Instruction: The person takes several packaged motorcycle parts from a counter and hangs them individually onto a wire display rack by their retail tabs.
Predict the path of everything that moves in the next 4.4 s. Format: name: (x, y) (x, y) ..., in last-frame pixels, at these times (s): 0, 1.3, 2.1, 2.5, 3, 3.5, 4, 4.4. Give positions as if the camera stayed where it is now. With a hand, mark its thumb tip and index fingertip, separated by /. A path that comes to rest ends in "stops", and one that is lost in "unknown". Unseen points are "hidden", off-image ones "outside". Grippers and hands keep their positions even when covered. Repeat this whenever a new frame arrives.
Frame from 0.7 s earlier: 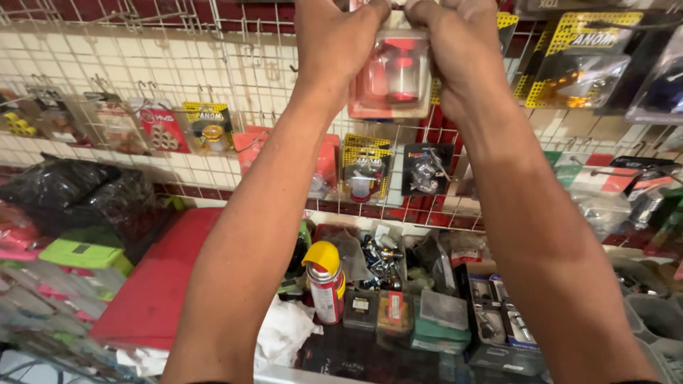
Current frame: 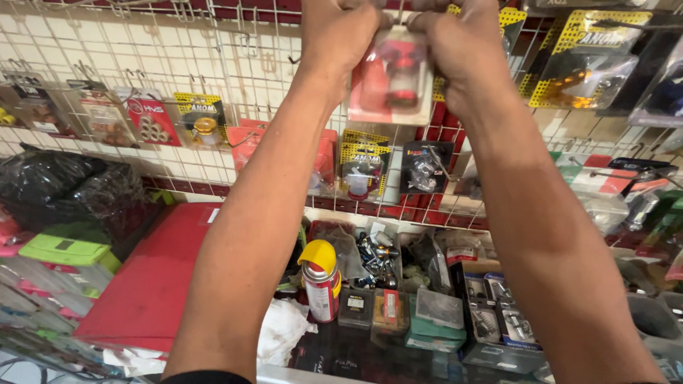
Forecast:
pink and cream blister pack with red metal part: (392, 68) (384, 87) (385, 98) (385, 98) (385, 98) (385, 98) hidden hidden
left hand: (382, 23)/(373, 22) (378, 61)/(362, 29) (379, 130)/(342, 95) (363, 210)/(343, 172) (363, 318)/(346, 286) outside outside unknown
right hand: (415, 22)/outside (372, 135)/(395, 68) (379, 176)/(415, 108) (385, 234)/(414, 179) (377, 335)/(378, 281) outside outside unknown

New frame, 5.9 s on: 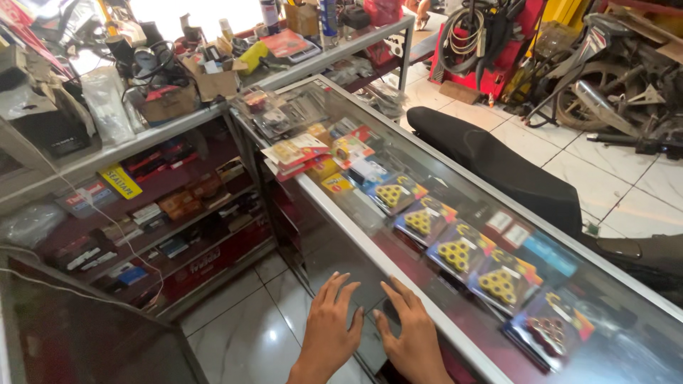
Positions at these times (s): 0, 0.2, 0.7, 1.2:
left hand: (361, 313)/(356, 286) (318, 282)/(313, 260) (306, 211)/(305, 192) (346, 153)/(341, 134)
right hand: (376, 316)/(384, 284) (336, 280)/(344, 253) (320, 218)/(329, 200) (343, 168)/(356, 155)

